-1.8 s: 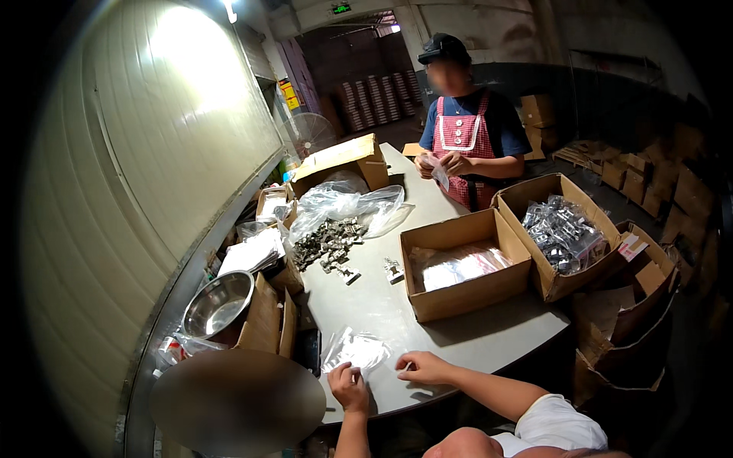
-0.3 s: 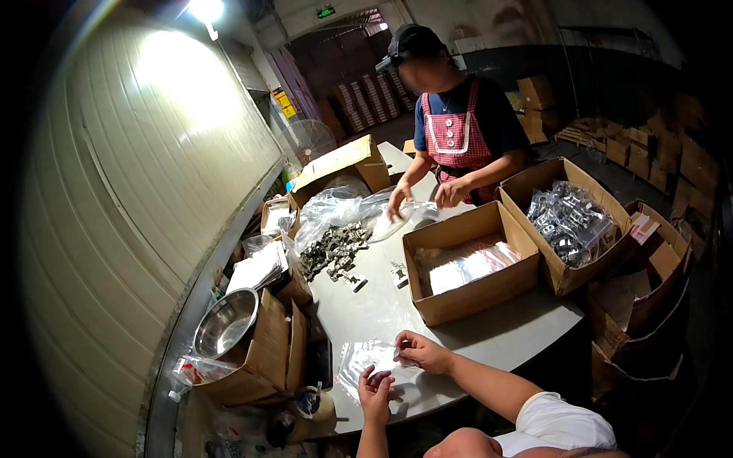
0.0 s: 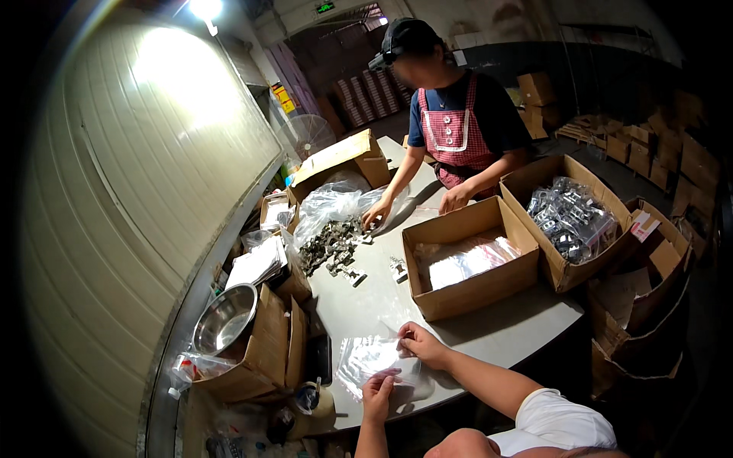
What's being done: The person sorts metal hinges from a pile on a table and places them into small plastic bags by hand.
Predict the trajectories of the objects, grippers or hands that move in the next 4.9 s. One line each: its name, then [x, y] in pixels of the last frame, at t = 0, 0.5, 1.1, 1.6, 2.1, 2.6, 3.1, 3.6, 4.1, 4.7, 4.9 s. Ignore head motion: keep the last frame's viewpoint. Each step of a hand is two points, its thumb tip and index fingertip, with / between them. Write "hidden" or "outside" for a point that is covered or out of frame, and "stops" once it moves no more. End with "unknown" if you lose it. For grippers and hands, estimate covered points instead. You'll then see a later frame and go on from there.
small clear zip bag: [395, 357] [384, 373] [388, 375] [390, 379] [387, 362] [392, 360] [394, 361] [393, 364] [389, 358] stops
handful of metal hinges: [344, 268] [344, 268] [344, 268] [344, 268] [344, 268] [338, 263] [346, 258] [383, 301] stops
handful of metal hinges: hidden hidden hidden hidden hidden hidden hidden [311, 259] [313, 255] [349, 280] [367, 290]
left hand: [389, 376]/[393, 376] [384, 373]/[388, 378] [397, 376]/[400, 381] [383, 378]/[383, 378] [377, 371]/[368, 362] [366, 266]/[355, 260] [355, 258]/[344, 251] [341, 254]/[332, 258] [330, 261]/[316, 253] [372, 280]/[358, 280] [376, 299]/[364, 290]
right hand: [398, 343]/[396, 338] [389, 383]/[384, 368] [399, 374]/[395, 370] [398, 383]/[395, 378] [408, 377]/[411, 370] [413, 367]/[412, 363] [414, 368]/[414, 364] [414, 365]/[415, 361] [410, 360]/[409, 357] [402, 353]/[404, 350] [404, 349]/[401, 347]

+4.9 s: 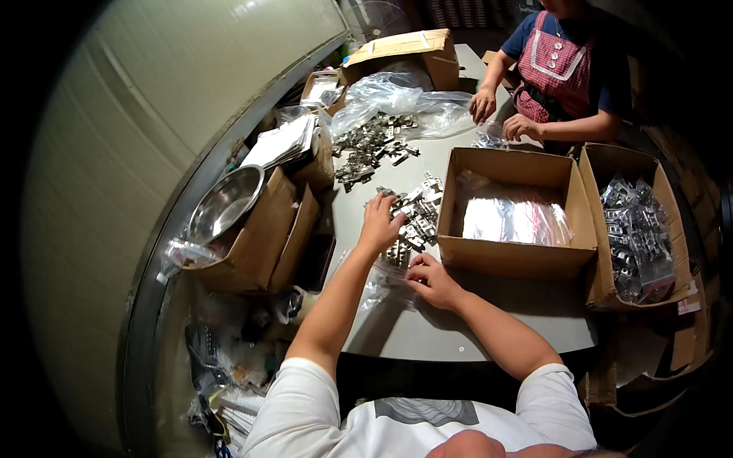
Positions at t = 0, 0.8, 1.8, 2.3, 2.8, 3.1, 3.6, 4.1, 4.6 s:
small clear zip bag: [392, 286] [368, 311] [394, 313] [395, 300] [393, 298] [394, 299] [401, 299] [396, 305] [399, 310]
metal hinge: [399, 253] [409, 255] [410, 330] [404, 313] [391, 295] [391, 296] [397, 298] [388, 296] [390, 302]
metal hinge: hidden hidden hidden hidden hidden hidden [413, 223] [469, 320] [440, 324]
left hand: [398, 216]/[389, 201] [353, 339]/[364, 330] [391, 324]/[387, 305] [409, 332]/[405, 310] [401, 334]/[406, 315] [408, 332]/[410, 312] [417, 329]/[418, 314] [409, 331]/[413, 318] [411, 336]/[418, 312]
right hand: [408, 285]/[406, 281] [413, 252]/[402, 246] [428, 342]/[440, 336] [406, 333]/[408, 326] [410, 319]/[415, 316] [423, 286]/[423, 280] [400, 245]/[409, 237] [473, 331]/[473, 329] [446, 326]/[444, 323]

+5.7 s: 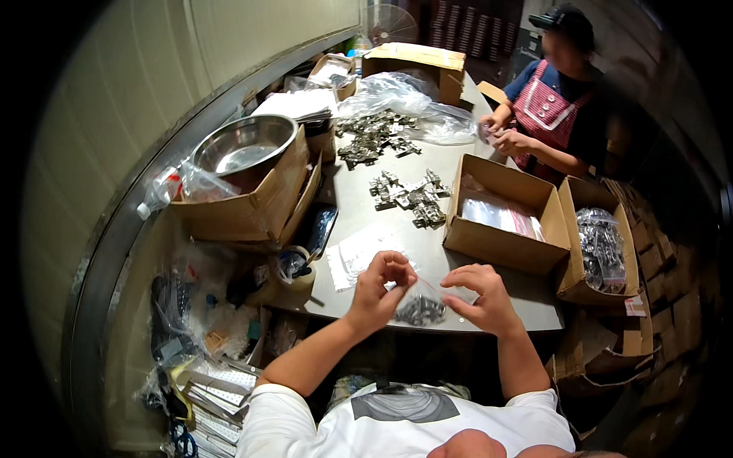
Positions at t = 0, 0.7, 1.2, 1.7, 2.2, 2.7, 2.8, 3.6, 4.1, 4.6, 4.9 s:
small clear zip bag: [420, 302] [449, 333] [447, 332] [571, 266] hidden hidden hidden hidden hidden hidden hidden
small clear zip bag: hidden [398, 260] [398, 260] [385, 263] [387, 299] [409, 320] [406, 309] [397, 310] [380, 297] [372, 263] [377, 272]
metal hinge: [423, 309] [447, 337] [445, 335] [568, 273] hidden hidden hidden hidden hidden hidden hidden
metal hinge: hidden hidden hidden hidden hidden hidden hidden [424, 215] [424, 215] [422, 250] [455, 287]
left hand: [408, 283]/[406, 267] [440, 321]/[426, 319] [429, 317]/[409, 316] [398, 290]/[392, 274] [405, 316]/[400, 313] [402, 325]/[407, 328] [401, 323]/[404, 325] [419, 329]/[413, 333] [352, 317]/[360, 318] [362, 294]/[369, 279] [375, 292]/[377, 276]
right hand: [445, 301]/[447, 285] [457, 332]/[460, 325] [473, 336]/[477, 331] [601, 248]/[597, 252] [422, 315]/[417, 295] [432, 283]/[440, 273] [417, 311]/[422, 293] [423, 319]/[419, 314] [403, 267]/[401, 255] [431, 264]/[436, 252] [459, 299]/[470, 284]

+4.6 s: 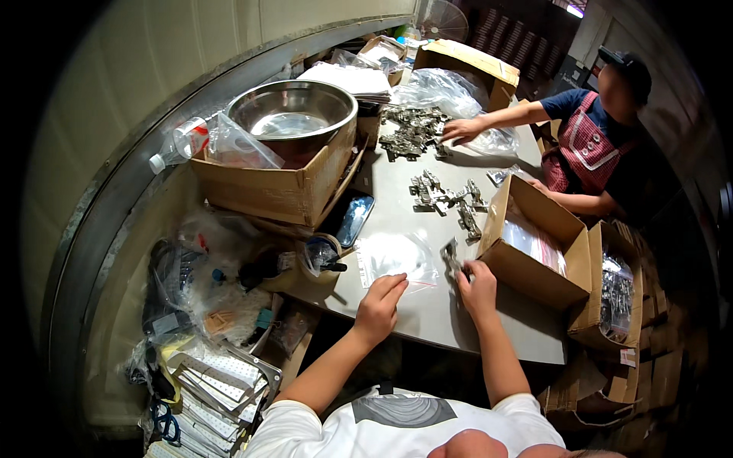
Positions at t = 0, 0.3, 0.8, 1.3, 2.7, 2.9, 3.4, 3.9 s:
small clear zip bag: [410, 268] [406, 275] [411, 276] [427, 290] [427, 289] [423, 286] [425, 296] [425, 288]
metal hinge: [454, 261] [479, 305] [459, 316] [430, 289] [429, 279] [427, 280] hidden hidden
metal hinge: [468, 221] [468, 221] [468, 221] [468, 221] [467, 321] [445, 325] [427, 300] [423, 289]
left hand: [391, 298]/[404, 284] [400, 296]/[405, 279] [413, 299]/[418, 279] [436, 318]/[446, 299] [417, 316]/[431, 300] [422, 318]/[439, 298] [430, 338]/[453, 317] [423, 337]/[441, 311]
right hand: [459, 277]/[466, 266] [478, 317]/[493, 304] [466, 330]/[473, 325] [438, 313]/[447, 307] [482, 344]/[481, 343] [456, 343]/[453, 343] [441, 326]/[438, 320] [429, 308]/[428, 295]

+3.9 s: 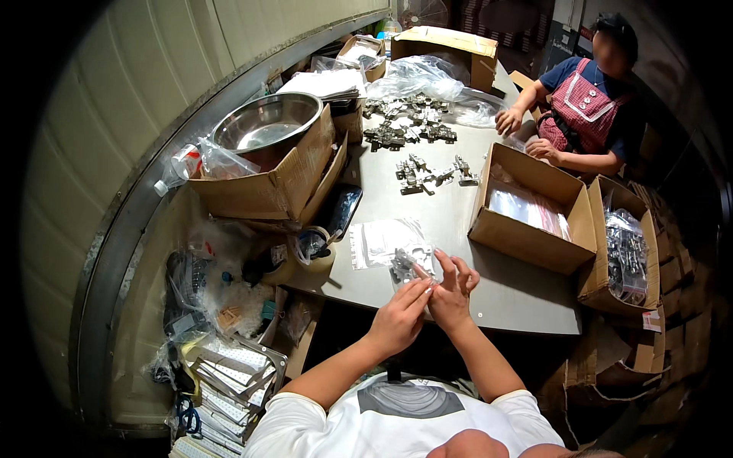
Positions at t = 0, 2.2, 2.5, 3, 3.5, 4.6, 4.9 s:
small clear zip bag: [412, 267] [464, 320] [604, 289] hidden hidden hidden hidden
small clear zip bag: [385, 242] [385, 242] [385, 242] [405, 259] [398, 299] [395, 328] [404, 323]
metal hinge: [410, 268] [466, 323] [602, 292] hidden hidden hidden hidden
left hand: [416, 315]/[429, 287] [433, 303]/[414, 295] [427, 278]/[421, 265] [402, 304]/[395, 277] [408, 307]/[414, 304] [388, 285]/[383, 289] [371, 310]/[385, 308]
right hand: [422, 287]/[419, 274] [506, 325]/[511, 321] [635, 275]/[633, 274] [465, 294]/[469, 285] [416, 324]/[416, 308] [408, 324]/[412, 315] [418, 212]/[408, 202]

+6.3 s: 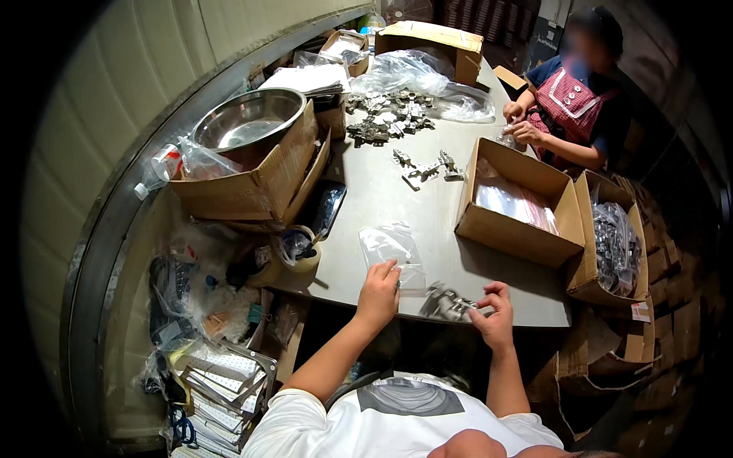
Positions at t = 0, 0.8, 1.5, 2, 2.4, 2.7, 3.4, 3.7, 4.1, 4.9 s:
small clear zip bag: [392, 254] [380, 257] [380, 263] [393, 265] [396, 272] [393, 277] [437, 325] [454, 337] [517, 282] hidden
metal hinge: [450, 303] [384, 253] [381, 253] [390, 254] [390, 265] [383, 270] hidden hidden hidden hidden
metal hinge: [421, 174] [421, 174] [422, 239] [431, 286] [406, 275] [401, 273] hidden hidden hidden hidden
left hand: [394, 285]/[397, 268] [397, 299]/[402, 274] [396, 293]/[400, 272] [409, 293]/[425, 269] [416, 319]/[427, 295] [383, 303]/[390, 297] [434, 320]/[421, 310] [432, 313]/[412, 302] [447, 281]/[434, 268] [422, 229]/[418, 222]
right hand: [468, 312]/[477, 308] [414, 267]/[419, 264] [446, 257]/[445, 255] [436, 294]/[430, 290] [416, 291]/[412, 277] [417, 302]/[417, 294] [446, 326]/[450, 319] [465, 323]/[468, 318] [549, 270]/[549, 271] [523, 228]/[530, 226]

